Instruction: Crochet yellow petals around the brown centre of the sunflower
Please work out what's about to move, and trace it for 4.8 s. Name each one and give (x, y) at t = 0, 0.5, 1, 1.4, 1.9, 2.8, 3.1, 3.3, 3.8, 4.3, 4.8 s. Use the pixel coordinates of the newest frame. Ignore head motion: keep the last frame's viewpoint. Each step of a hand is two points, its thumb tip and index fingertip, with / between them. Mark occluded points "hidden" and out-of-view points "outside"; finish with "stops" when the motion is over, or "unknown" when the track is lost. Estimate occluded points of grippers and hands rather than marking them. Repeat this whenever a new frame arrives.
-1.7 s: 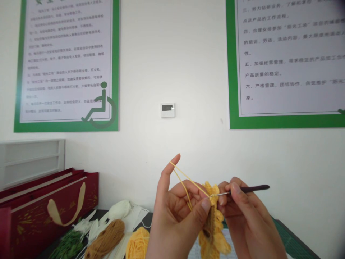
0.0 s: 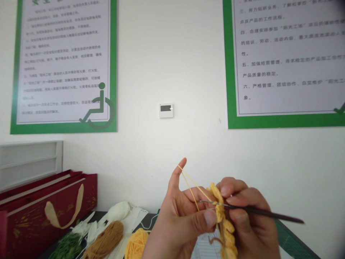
crochet hook with dark purple handle: (249, 209) (254, 194) (266, 197) (275, 218) (276, 218) (275, 220) (275, 215) (275, 219) (244, 226) (245, 226) (249, 190)
crocheted sunflower with yellow petals and brown centre: (225, 226) (222, 229) (221, 228) (221, 228) (221, 228) (220, 228) (219, 228) (220, 229) (225, 225) (214, 220) (215, 224)
left hand: (221, 212)/(183, 162) (220, 204)/(180, 158) (218, 205)/(176, 158) (219, 205)/(176, 158) (217, 205)/(177, 160) (217, 204)/(178, 159) (218, 204)/(179, 160) (219, 204)/(180, 160) (223, 207)/(181, 164) (215, 195)/(169, 160) (211, 195)/(174, 159)
right hand: (236, 208)/(233, 209) (246, 197)/(242, 199) (252, 201)/(246, 201) (253, 216)/(244, 211) (252, 214)/(248, 208) (250, 219)/(244, 213) (248, 213)/(244, 207) (247, 216)/(243, 210) (239, 228)/(235, 222) (226, 213)/(224, 209) (240, 189)/(234, 203)

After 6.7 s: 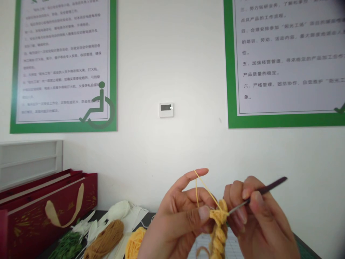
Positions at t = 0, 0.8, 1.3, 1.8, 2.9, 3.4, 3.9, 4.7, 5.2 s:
crochet hook with dark purple handle: (251, 199) (255, 200) (237, 217) (245, 192) (236, 229) (232, 226) (236, 225) (250, 208) (258, 196)
crocheted sunflower with yellow petals and brown centre: (219, 232) (219, 231) (226, 237) (221, 234) (216, 232) (220, 227) (212, 217) (215, 223) (220, 233)
left hand: (216, 207)/(207, 169) (221, 206)/(192, 161) (238, 222)/(204, 170) (222, 208)/(195, 166) (218, 203)/(201, 171) (224, 208)/(202, 172) (216, 195)/(186, 165) (217, 197)/(194, 165) (219, 218)/(212, 175)
right hand: (253, 192)/(245, 207) (231, 198)/(228, 197) (231, 224)/(242, 219) (239, 194)/(232, 198) (234, 224)/(229, 237) (233, 212)/(224, 228) (224, 213)/(221, 211) (223, 199)/(225, 202) (253, 196)/(245, 201)

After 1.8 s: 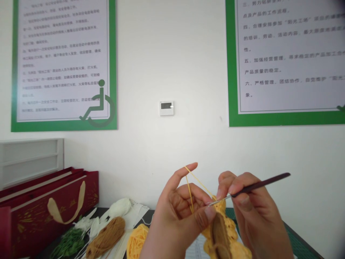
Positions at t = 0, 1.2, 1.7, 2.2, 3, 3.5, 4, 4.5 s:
crochet hook with dark purple handle: (246, 190) (236, 226) (233, 223) (236, 223) (251, 206) (259, 194) (230, 188) (243, 202)
crocheted sunflower with yellow petals and brown centre: (221, 232) (216, 229) (220, 225) (213, 215) (215, 221) (220, 231) (218, 226) (217, 227)
left hand: (222, 205)/(196, 164) (219, 200)/(201, 169) (225, 206)/(202, 170) (216, 193)/(186, 163) (217, 195)/(194, 163) (220, 216)/(212, 173) (216, 201)/(200, 164) (222, 204)/(199, 163)
right hand: (239, 192)/(233, 196) (234, 222)/(229, 235) (234, 210)/(224, 225) (224, 210)/(222, 208) (223, 197)/(225, 200) (254, 194)/(246, 199) (231, 184)/(227, 200) (218, 200)/(218, 199)

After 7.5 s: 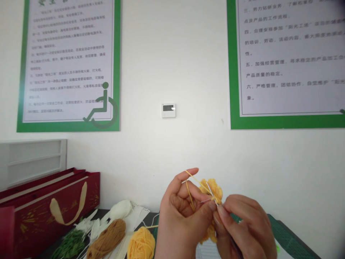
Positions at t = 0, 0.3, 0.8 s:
crochet hook with dark purple handle: (226, 224) (264, 221) (233, 193)
crocheted sunflower with yellow petals and brown centre: (212, 213) (216, 227) (221, 234)
left hand: (222, 201)/(198, 170) (218, 201)/(198, 170) (221, 205)/(208, 177)
right hand: (222, 209)/(221, 214) (233, 213)/(231, 208) (226, 187)/(229, 208)

